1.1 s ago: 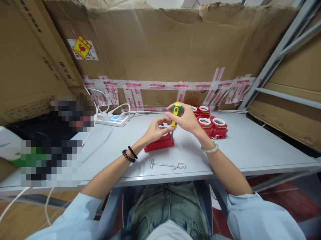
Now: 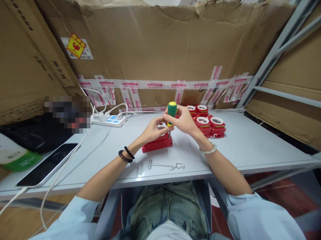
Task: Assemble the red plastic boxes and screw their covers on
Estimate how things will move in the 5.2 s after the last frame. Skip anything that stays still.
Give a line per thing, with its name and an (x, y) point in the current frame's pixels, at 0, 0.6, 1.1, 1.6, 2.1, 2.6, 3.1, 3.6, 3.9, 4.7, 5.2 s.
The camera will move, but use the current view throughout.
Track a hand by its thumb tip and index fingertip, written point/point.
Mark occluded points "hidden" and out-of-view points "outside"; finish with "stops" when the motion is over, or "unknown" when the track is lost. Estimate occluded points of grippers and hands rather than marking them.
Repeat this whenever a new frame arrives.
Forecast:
green and yellow screwdriver: (171, 116) (172, 115) (171, 115) (171, 115) (172, 116) (172, 116) (172, 115) (173, 115) (179, 111) stops
left hand: (175, 129)/(174, 122) (174, 127)/(176, 123) (175, 128)/(171, 120) (174, 126)/(173, 122) (165, 138)/(165, 125) (157, 168)/(157, 170) (168, 138)/(167, 135) (169, 137)/(167, 137) (171, 138)/(168, 137) (170, 134)/(169, 135) (154, 168)/(159, 167)
right hand: (163, 115)/(165, 115) (164, 114)/(166, 114) (164, 115)/(165, 114) (163, 114)/(165, 113) (165, 114)/(167, 113) (164, 114)/(167, 113) (163, 115)/(167, 112) (163, 114)/(167, 112) (169, 108)/(172, 105) (171, 107)/(175, 104) (169, 109)/(173, 107)

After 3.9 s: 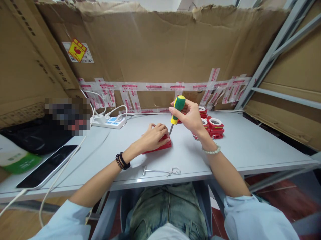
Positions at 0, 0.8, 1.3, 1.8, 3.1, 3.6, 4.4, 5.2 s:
green and yellow screwdriver: (177, 112) (178, 111) (176, 113) (175, 114) (173, 113) (171, 114) (172, 110) (168, 113)
left hand: (169, 139)/(167, 138) (168, 135)/(168, 136) (153, 169)/(158, 168) (152, 173)/(154, 170) (167, 145)/(164, 133) stops
right hand: (167, 110)/(170, 106) (169, 108)/(173, 106) (167, 110)/(171, 108) (166, 112)/(170, 110) (166, 110)/(172, 102) (164, 111)/(171, 103) (165, 108)/(170, 102) (160, 109)/(166, 103)

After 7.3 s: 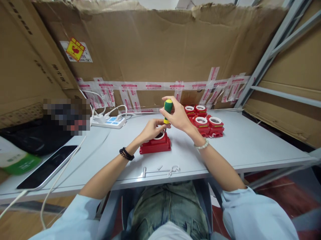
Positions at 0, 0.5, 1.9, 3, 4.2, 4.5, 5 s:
green and yellow screwdriver: (168, 112) (169, 112) (167, 111) (163, 111) (174, 105) (173, 117) (168, 127)
left hand: (170, 125)/(170, 129) (170, 124)/(170, 126) (169, 125)/(168, 126) (168, 125)/(168, 123) (169, 130)/(166, 129) (164, 147)/(161, 133) (164, 146)/(159, 135)
right hand: (161, 110)/(162, 101) (161, 109)/(164, 103) (162, 111)/(163, 102) (160, 113)/(162, 111) (172, 105)/(175, 104) (170, 123)/(169, 123) (166, 133)/(171, 132)

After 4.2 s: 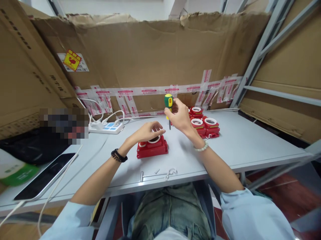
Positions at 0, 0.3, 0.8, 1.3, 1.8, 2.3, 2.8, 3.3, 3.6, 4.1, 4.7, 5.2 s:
green and yellow screwdriver: (169, 108) (168, 119) (165, 129) (165, 131) (165, 130) (165, 131) (164, 131) (156, 163) (154, 142) (175, 111) (157, 124) (149, 126)
red plastic box with white ring cover: (152, 147) (153, 146) (153, 146) (153, 146) (153, 146) (153, 146) (152, 146) (151, 144) (151, 150) (161, 143) (161, 146) (162, 145)
left hand: (165, 132)/(163, 132) (160, 150)/(158, 136) (161, 149)/(156, 138) (161, 150)/(157, 138) (160, 149)/(157, 137) (161, 149)/(157, 137) (160, 149)/(157, 138) (158, 147)/(155, 139) (156, 148)/(156, 139) (158, 151)/(155, 137) (163, 151)/(159, 138) (161, 150)/(162, 137)
right hand: (166, 109)/(169, 107) (166, 126)/(165, 125) (163, 136)/(168, 135) (165, 137)/(168, 135) (164, 136)/(168, 134) (164, 136)/(167, 135) (164, 141)/(166, 138) (162, 171)/(164, 162) (151, 151)/(154, 149) (164, 98)/(171, 103) (147, 111)/(155, 117) (138, 122)/(141, 109)

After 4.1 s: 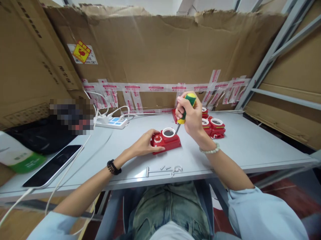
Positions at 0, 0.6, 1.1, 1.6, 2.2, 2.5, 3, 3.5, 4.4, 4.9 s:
green and yellow screwdriver: (186, 109) (166, 121) (157, 123) (160, 127) (159, 127) (156, 126) (158, 126) (157, 125) (159, 123) (158, 122)
left hand: (164, 149)/(160, 134) (168, 149)/(164, 135) (167, 148)/(167, 134) (168, 149)/(166, 136) (168, 149)/(166, 134) (168, 148)/(165, 135) (167, 149)/(165, 133) (165, 146)/(164, 130) (164, 139)/(158, 139) (165, 142)/(162, 136)
right hand: (177, 96)/(183, 101) (157, 108)/(164, 114) (147, 118)/(151, 106) (152, 122)/(146, 112) (155, 125)/(152, 120) (155, 125)/(147, 119) (156, 129)/(155, 124) (153, 126)/(153, 125) (155, 123)/(152, 115) (153, 123)/(152, 113)

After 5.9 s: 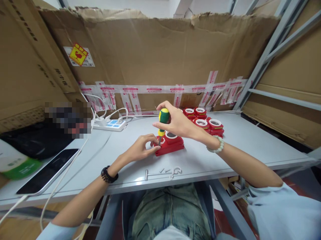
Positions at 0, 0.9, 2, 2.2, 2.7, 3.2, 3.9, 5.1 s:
green and yellow screwdriver: (164, 123) (168, 114) (157, 116) (156, 121) (160, 116) (161, 117) (159, 117) (150, 118)
small silver screw: (159, 144) (162, 169) (149, 167) (149, 167) (149, 167) (152, 167) (156, 171) (156, 171)
left hand: (161, 147)/(159, 148) (164, 169)/(161, 172) (163, 150)/(160, 140) (162, 150)/(160, 138) (150, 160)/(150, 156) (153, 166)/(152, 167) (155, 147)/(154, 140) (165, 151)/(157, 143)
right hand: (155, 124)/(158, 112) (159, 112)/(166, 104) (151, 113)/(154, 108) (152, 116)/(153, 112) (153, 111)/(158, 109) (154, 113)/(159, 111) (154, 112)/(157, 110) (143, 112)/(148, 109)

